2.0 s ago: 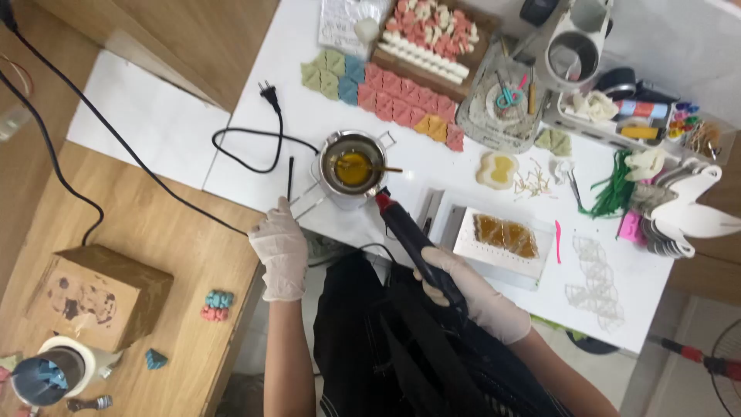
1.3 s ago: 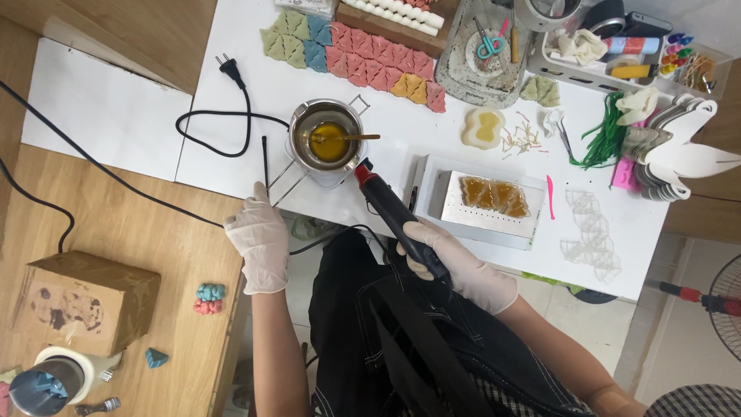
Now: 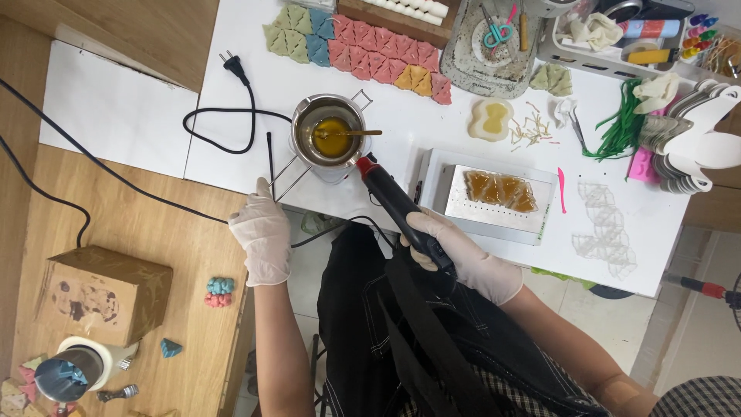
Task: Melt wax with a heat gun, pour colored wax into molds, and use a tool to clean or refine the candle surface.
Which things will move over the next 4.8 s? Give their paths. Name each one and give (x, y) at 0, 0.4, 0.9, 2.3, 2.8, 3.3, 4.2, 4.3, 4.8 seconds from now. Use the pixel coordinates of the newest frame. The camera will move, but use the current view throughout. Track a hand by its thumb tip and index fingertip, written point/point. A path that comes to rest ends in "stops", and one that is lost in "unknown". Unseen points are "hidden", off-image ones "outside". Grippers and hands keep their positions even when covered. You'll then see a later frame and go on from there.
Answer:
black heat gun with red nozzle: (402, 212) (404, 214) (407, 215) (399, 211) (398, 212) (394, 217) (355, 169) (348, 167) (326, 158)
steel melting pot with wire handle: (328, 132) (328, 133) (330, 133) (328, 134) (331, 135) (328, 139) (319, 133) (315, 132) (305, 131)
left hand: (275, 205)/(257, 179) (275, 205)/(258, 180) (275, 205)/(257, 179) (285, 201)/(256, 175) (287, 202)/(259, 176) (292, 201)/(266, 175) (297, 206)/(278, 187) (298, 208)/(277, 193) (286, 203)/(262, 185)
right hand: (413, 216)/(402, 220) (414, 217)/(402, 218) (416, 217)/(406, 223) (410, 212)/(405, 237) (410, 210)/(404, 237) (405, 214)/(399, 244) (363, 163)/(352, 170) (353, 158)/(344, 164) (335, 143)/(326, 166)

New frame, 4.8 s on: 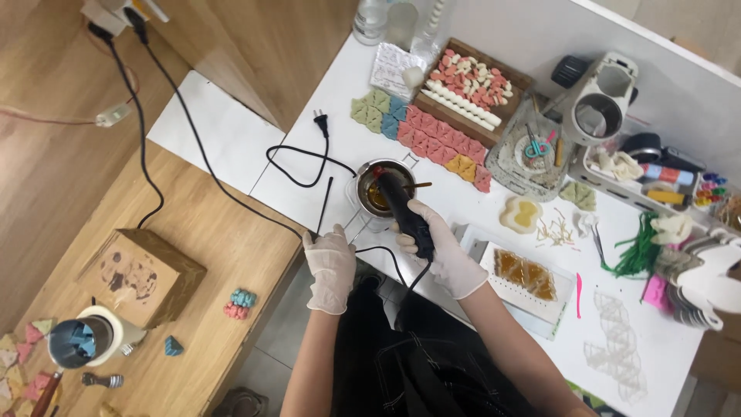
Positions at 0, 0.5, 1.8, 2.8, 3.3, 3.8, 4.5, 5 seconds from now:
black heat gun with red nozzle: (404, 212) (414, 209) (422, 208) (422, 216) (416, 219) (425, 208) (429, 207) (422, 207)
steel melting pot with wire handle: (384, 189) (391, 190) (400, 187) stops
left hand: (350, 245)/(335, 224) (342, 246)/(333, 210) (352, 253)/(344, 209) (367, 245)/(348, 209) (365, 233)/(345, 214) (364, 234)/(343, 214) (367, 239)/(344, 223) (370, 235)/(346, 216)
right hand: (416, 202)/(402, 219) (423, 199)/(408, 213) (432, 196)/(416, 207) (434, 204)/(410, 216) (427, 207)/(413, 233) (436, 197)/(422, 217) (437, 194)/(421, 207) (432, 197)/(418, 216)

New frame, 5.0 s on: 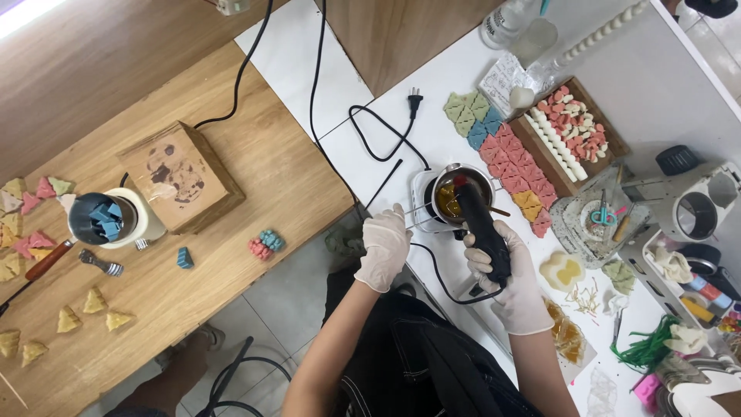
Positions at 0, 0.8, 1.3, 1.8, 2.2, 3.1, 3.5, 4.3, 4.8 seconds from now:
black heat gun with red nozzle: (483, 227) (487, 236) (493, 235) (494, 239) (492, 237) (489, 233) (488, 232) (473, 229) (471, 231)
steel melting pot with wire handle: (461, 195) (465, 196) (455, 196) (452, 195) (452, 195) (451, 196) (453, 200) (449, 202) (447, 204)
left hand: (409, 233)/(393, 204) (414, 236)/(396, 218) (413, 238)/(393, 246) (414, 238)/(397, 241) (414, 246)/(397, 255) (415, 257)/(399, 258) (418, 271)/(404, 259) (417, 265)/(407, 252) (416, 268)/(406, 249)
right hand: (498, 222)/(475, 234) (503, 230)/(477, 238) (509, 232)/(485, 235) (510, 237)/(484, 237) (507, 235)/(483, 249) (504, 227)/(481, 242) (503, 226)/(479, 243) (485, 225)/(464, 239) (486, 229)/(465, 238)

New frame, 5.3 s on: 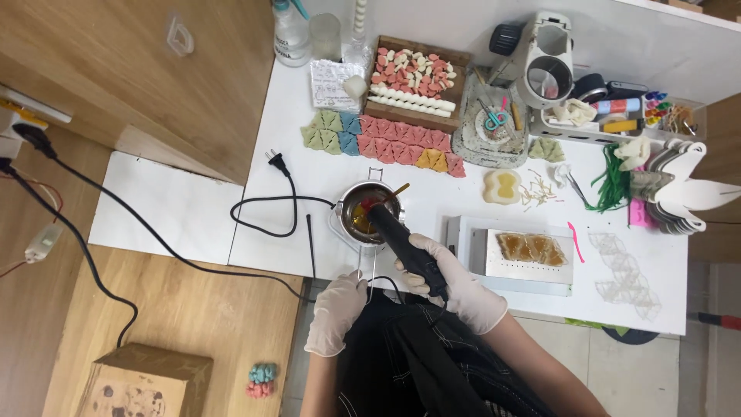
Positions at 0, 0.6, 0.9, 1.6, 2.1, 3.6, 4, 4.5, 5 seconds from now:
black heat gun with red nozzle: (405, 247) (401, 263) (395, 266) (406, 257) (406, 251) (403, 239) (401, 252) (414, 259) (445, 255)
steel melting pot with wire handle: (369, 213) (382, 220) (378, 219) (371, 222) (369, 219) (372, 220) (377, 223) (378, 225) (370, 223)
left hand: (364, 281)/(357, 275) (324, 269)/(323, 273) (306, 256)/(307, 257) (289, 218)/(287, 213) (299, 176)/(303, 172) (324, 159)/(320, 154) (369, 143)/(370, 134) (375, 146)/(378, 139) (301, 176)/(298, 181)
right hand: (415, 239)/(406, 260) (411, 258)/(404, 269) (405, 262)/(400, 288) (420, 254)/(410, 283) (421, 244)/(411, 266) (419, 234)/(395, 245) (420, 245)/(402, 262) (433, 252)/(409, 267) (463, 252)/(439, 258)

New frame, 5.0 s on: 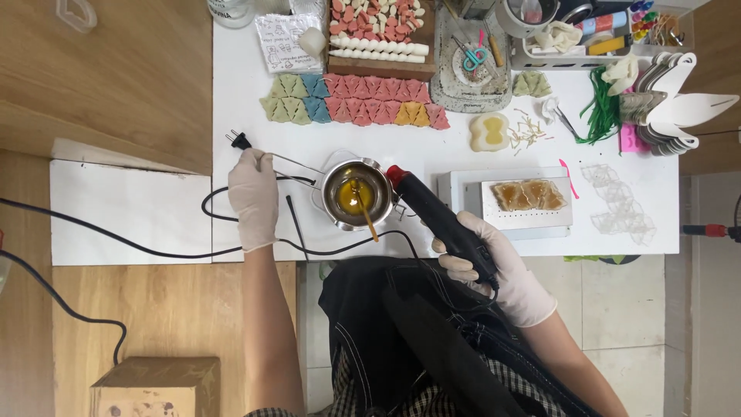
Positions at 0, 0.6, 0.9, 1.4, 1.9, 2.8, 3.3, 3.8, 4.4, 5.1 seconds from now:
black heat gun with red nozzle: (443, 224) (436, 239) (418, 249) (373, 290) (338, 369) (173, 304) (188, 291) (197, 289) stops
steel melting pot with wire handle: (355, 193) (351, 196) (328, 205) stops
hot plate's black plug and cord: (240, 141) (240, 141) (240, 141) (240, 141) (240, 141) (240, 141) (240, 141) (230, 137) (243, 156) (57, 200)
left hand: (268, 153)/(265, 160) (267, 243)/(269, 248) (269, 255)/(235, 251) (352, 295)/(347, 293) (335, 355)/(328, 331) (187, 291)/(193, 296) (192, 280)/(188, 294) (133, 289)/(71, 311) outside outside
right hand: (461, 216)/(437, 227) (459, 233)/(433, 247) (451, 265)/(412, 267) (452, 356)/(375, 316) outside/(344, 360) (353, 309)/(328, 304) (242, 243)/(229, 227) (232, 154)/(249, 133) (258, 162)/(265, 151) (53, 222)/(62, 213)

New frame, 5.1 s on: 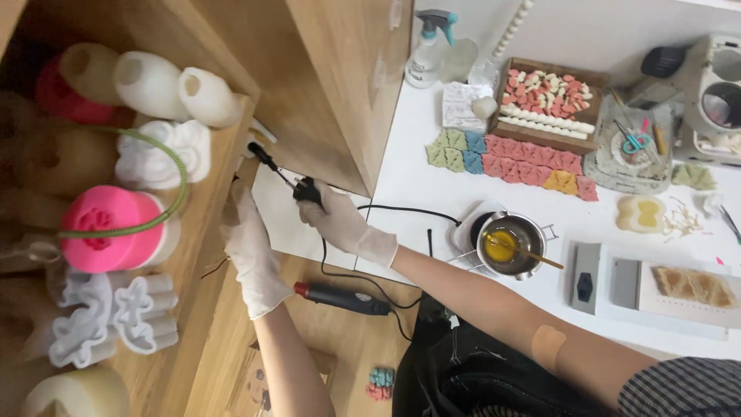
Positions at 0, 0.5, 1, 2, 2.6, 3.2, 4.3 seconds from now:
hot plate's black plug and cord: (306, 191) (390, 222) (385, 184) (252, 152) (245, 148) (250, 139) (258, 134)
heat gun's black plug: (261, 154) (372, 208) (396, 168) (402, 148) stops
left hand: (243, 186)/(224, 189) (242, 179)/(219, 189) (239, 182)/(221, 183) (248, 186)/(246, 181) (248, 180)/(242, 175) (245, 172)/(239, 173) (259, 159)/(237, 165)
right hand: (303, 206)/(306, 202) (376, 232)/(372, 231) (373, 195)/(382, 196) (259, 166)/(270, 162) (256, 174)/(262, 160) (259, 165)/(267, 147) (267, 156)/(270, 137)

